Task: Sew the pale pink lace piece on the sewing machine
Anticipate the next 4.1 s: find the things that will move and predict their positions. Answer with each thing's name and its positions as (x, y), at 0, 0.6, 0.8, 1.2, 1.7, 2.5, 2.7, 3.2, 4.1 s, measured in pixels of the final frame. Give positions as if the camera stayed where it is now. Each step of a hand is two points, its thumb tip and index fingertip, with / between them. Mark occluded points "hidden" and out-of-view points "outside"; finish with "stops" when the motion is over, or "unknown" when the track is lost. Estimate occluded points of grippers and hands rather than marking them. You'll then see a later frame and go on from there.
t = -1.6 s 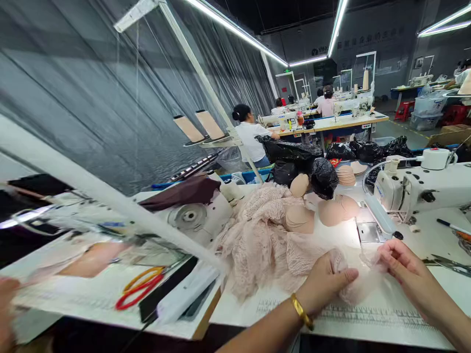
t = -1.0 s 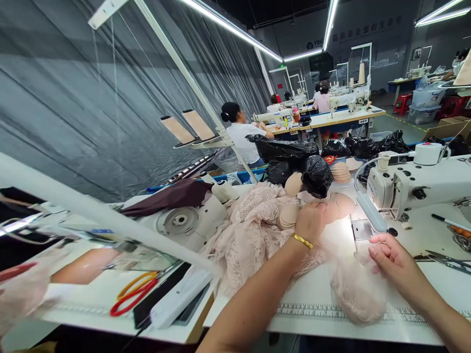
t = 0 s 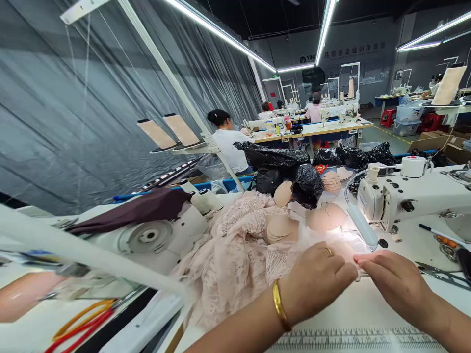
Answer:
pale pink lace cup piece: (346, 253) (356, 251) (356, 252) (357, 251) (358, 254) (345, 258) (350, 283) (367, 283) (366, 281)
left hand: (343, 273)/(343, 281) (349, 262)/(353, 266) (352, 261)/(355, 264) (361, 262)/(355, 259) (357, 252)/(358, 248) (384, 335)/(382, 313) (347, 280)/(352, 273) (347, 273)/(352, 257) (367, 298)/(376, 289)
right hand: (374, 267)/(356, 262) (380, 259)/(367, 262) (381, 258)/(367, 261) (379, 256)/(367, 259) (380, 256)/(365, 254) (361, 259)/(358, 247) (365, 294)/(359, 275) (379, 286)/(379, 256) unknown

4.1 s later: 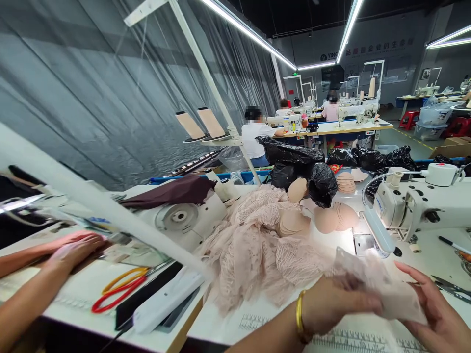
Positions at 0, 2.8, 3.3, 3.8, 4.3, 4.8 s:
pale pink lace cup piece: (379, 287) (386, 269) (372, 253) (377, 256) (377, 257) (372, 250)

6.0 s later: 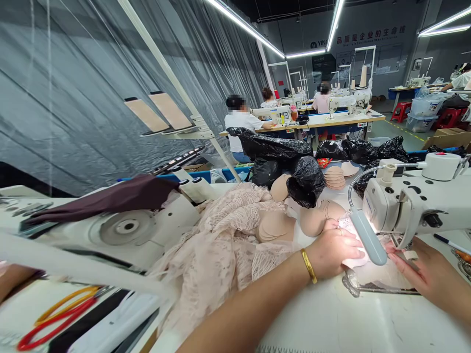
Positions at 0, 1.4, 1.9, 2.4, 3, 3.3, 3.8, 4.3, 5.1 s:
pale pink lace cup piece: (361, 250) (351, 233) (347, 229) stops
pale pink lace panel: hidden hidden hidden (324, 278) outside (360, 341) (356, 335) (357, 341) outside
sheer pale mesh lining piece: hidden hidden hidden hidden hidden hidden hidden (296, 267) (340, 349)
left hand: (353, 261)/(363, 259) (368, 277)/(357, 269) (351, 313)/(355, 301) (320, 267)/(308, 268) (327, 343)/(326, 324) (337, 293)/(333, 262) (286, 237)/(291, 226) (277, 249)/(279, 251) outside/(357, 314)
right hand: (397, 255)/(392, 254) (389, 269)/(375, 267) unknown

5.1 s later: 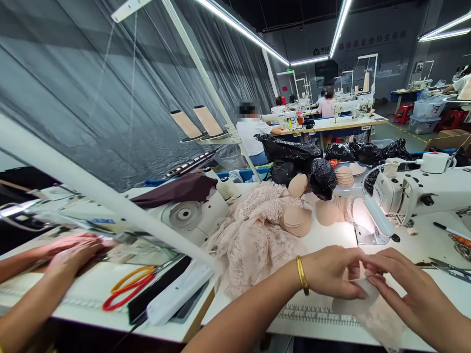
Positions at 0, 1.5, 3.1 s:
pale pink lace panel: (374, 310) (346, 247) (367, 241)
sheer pale mesh lining piece: (357, 292) (357, 239) (368, 233)
left hand: (366, 299)/(368, 274) (366, 252)/(365, 256) unknown
right hand: (377, 278)/(362, 260) (390, 260)/(377, 262) (387, 245)/(384, 253)

